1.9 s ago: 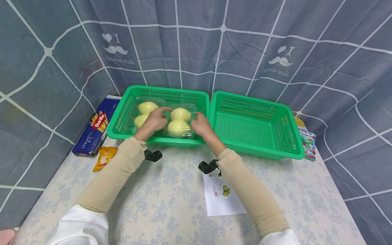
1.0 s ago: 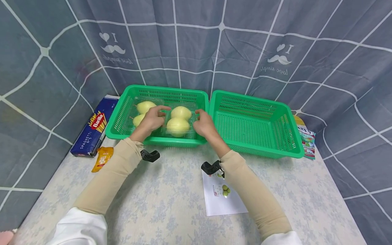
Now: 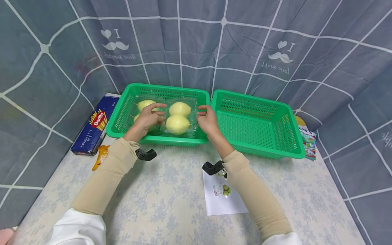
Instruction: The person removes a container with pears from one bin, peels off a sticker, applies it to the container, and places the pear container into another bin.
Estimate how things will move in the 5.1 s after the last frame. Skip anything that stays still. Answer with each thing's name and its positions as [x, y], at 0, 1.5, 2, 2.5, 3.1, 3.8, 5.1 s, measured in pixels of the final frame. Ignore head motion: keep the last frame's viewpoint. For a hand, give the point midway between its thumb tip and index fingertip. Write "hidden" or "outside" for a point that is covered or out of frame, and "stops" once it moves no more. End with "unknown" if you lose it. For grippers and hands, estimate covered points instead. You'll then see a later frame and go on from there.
right hand: [196, 112] [201, 109] [200, 108] [201, 109] [201, 108] [202, 106] [203, 110]

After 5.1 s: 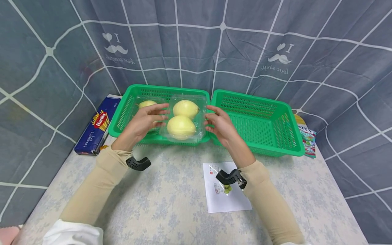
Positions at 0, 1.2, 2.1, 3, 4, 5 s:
clear plastic container with two pears: [185, 118] [183, 126] [185, 134] [186, 144] [182, 160] [182, 175]
left hand: [164, 110] [163, 116] [164, 123] [164, 131] [160, 146] [162, 162]
right hand: [203, 109] [204, 118] [207, 126] [208, 135] [205, 151] [202, 166]

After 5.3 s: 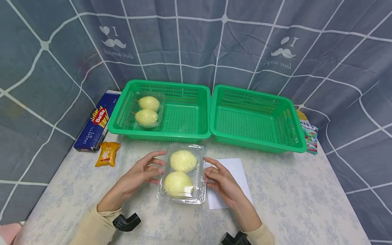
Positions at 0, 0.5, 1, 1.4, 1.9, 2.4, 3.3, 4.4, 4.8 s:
clear plastic container with two pears: [183, 174] [182, 175] [183, 174] [182, 175] [181, 175] [183, 170] [183, 165] stops
left hand: [162, 161] [163, 164] [162, 165] [161, 169] [161, 169] [162, 165] stops
right hand: [202, 165] [201, 168] [201, 170] [201, 172] [201, 173] [200, 165] [201, 161] [219, 163] [215, 169]

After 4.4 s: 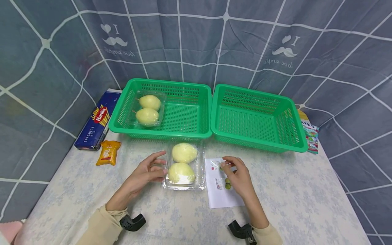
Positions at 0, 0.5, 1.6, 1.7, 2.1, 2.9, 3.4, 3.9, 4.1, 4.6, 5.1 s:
right hand: [220, 162] [216, 168] [217, 164] [217, 165] [216, 168] [215, 173] [217, 172] [218, 172] [218, 171] [222, 161] [214, 159]

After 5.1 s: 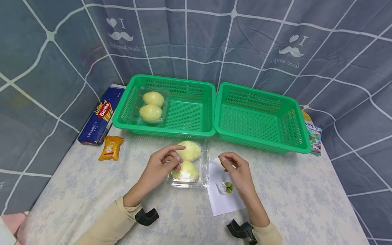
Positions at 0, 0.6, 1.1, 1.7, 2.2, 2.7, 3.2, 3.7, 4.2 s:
fruit label sticker: [222, 163] [194, 161] [194, 155] [193, 155] [191, 157] stops
left hand: [180, 154] [193, 156] [185, 151] [182, 153] [182, 153] [182, 154] [182, 154] [190, 161] [188, 172]
right hand: [217, 158] [198, 159] [200, 150] [199, 150] [197, 153] [196, 153] [196, 154] [190, 162] [188, 163]

